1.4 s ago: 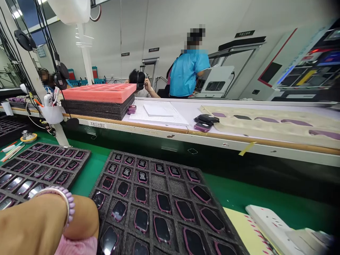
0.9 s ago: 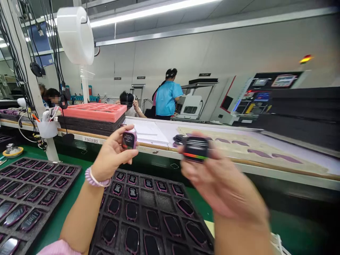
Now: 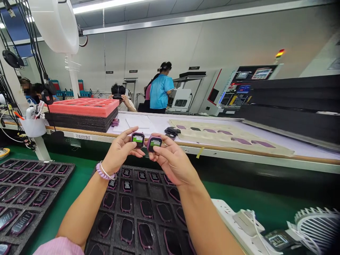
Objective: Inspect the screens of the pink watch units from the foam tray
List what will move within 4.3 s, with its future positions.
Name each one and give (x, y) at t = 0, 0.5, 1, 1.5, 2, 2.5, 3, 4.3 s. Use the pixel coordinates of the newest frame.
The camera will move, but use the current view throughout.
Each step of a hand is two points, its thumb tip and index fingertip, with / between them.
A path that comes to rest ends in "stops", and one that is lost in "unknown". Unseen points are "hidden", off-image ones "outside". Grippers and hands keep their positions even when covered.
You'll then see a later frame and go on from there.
pink watch unit: (138, 140) (138, 142) (135, 138) (134, 137) (129, 134) (123, 131) (117, 127) (127, 134)
pink watch unit: (155, 144) (155, 145) (155, 143) (156, 142) (164, 139) (175, 136) (186, 134) (167, 139)
left hand: (139, 143)/(139, 128) (137, 143)/(140, 130) (135, 142)/(134, 126) (135, 141)/(134, 126) (133, 141)/(129, 123) (130, 137)/(123, 120) (126, 134)/(117, 116) (131, 137)/(127, 123)
right hand: (152, 146)/(153, 135) (151, 148)/(153, 136) (152, 146)/(153, 135) (153, 148)/(154, 134) (161, 146)/(163, 132) (171, 144)/(174, 127) (182, 142)/(185, 125) (165, 142)/(164, 130)

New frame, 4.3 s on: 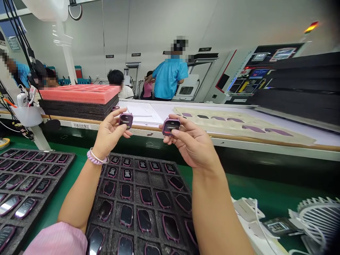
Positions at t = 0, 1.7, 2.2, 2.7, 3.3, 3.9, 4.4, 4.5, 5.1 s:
pink watch unit: (126, 121) (121, 123) (142, 134) (145, 175) (142, 179) stops
pink watch unit: (171, 127) (177, 128) (167, 129) (160, 176) (156, 182) stops
pink watch unit: (98, 184) (98, 184) hidden hidden (93, 188) (108, 169) (105, 127) (105, 128) (107, 130)
pink watch unit: (176, 183) (176, 183) (176, 183) (175, 183) (174, 184) (155, 168) (143, 136) stops
left hand: (130, 124)/(126, 109) (115, 116)/(121, 108) (147, 145)/(144, 128) (146, 184)/(145, 170) (102, 179)/(94, 177) (122, 161)/(118, 155) (128, 131)/(126, 120) (125, 132)/(124, 120) (123, 133)/(121, 119)
right hand: (169, 130)/(168, 116) (188, 120)/(178, 119) (171, 134)/(164, 122) (159, 181)/(154, 171) (176, 183)/(177, 184) (152, 163)/(151, 160) (150, 135)/(143, 126) (150, 137)/(144, 127) (148, 134)/(143, 129)

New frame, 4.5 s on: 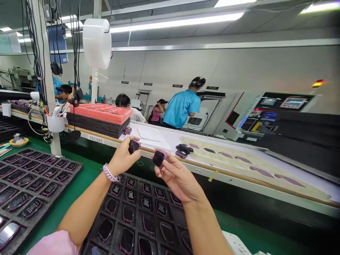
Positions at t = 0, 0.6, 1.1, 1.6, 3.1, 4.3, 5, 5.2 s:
pink watch unit: (134, 147) (131, 147) (134, 148) (134, 147) (133, 147) (140, 150) (143, 150) (143, 151)
left hand: (139, 152)/(140, 141) (137, 152)/(136, 140) (140, 152)/(139, 139) (141, 152)/(141, 138) (142, 151)/(141, 137) (146, 147)/(143, 145) (143, 154)/(146, 144) (144, 155)/(146, 144)
right hand: (163, 160)/(156, 150) (161, 157)/(156, 152) (165, 158)/(163, 146) (166, 159)/(164, 148) (169, 164)/(166, 151) (164, 155)/(157, 150) (160, 161)/(161, 149) (160, 162)/(160, 150)

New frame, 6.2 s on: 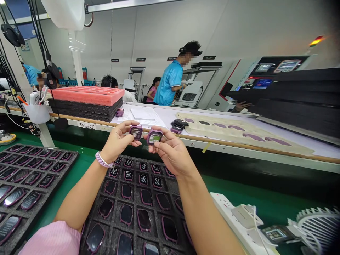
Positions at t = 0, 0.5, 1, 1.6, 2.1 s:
left hand: (135, 138)/(138, 125) (139, 137)/(139, 124) (137, 141)/(140, 123) (139, 136)/(143, 129) (139, 137)/(142, 129)

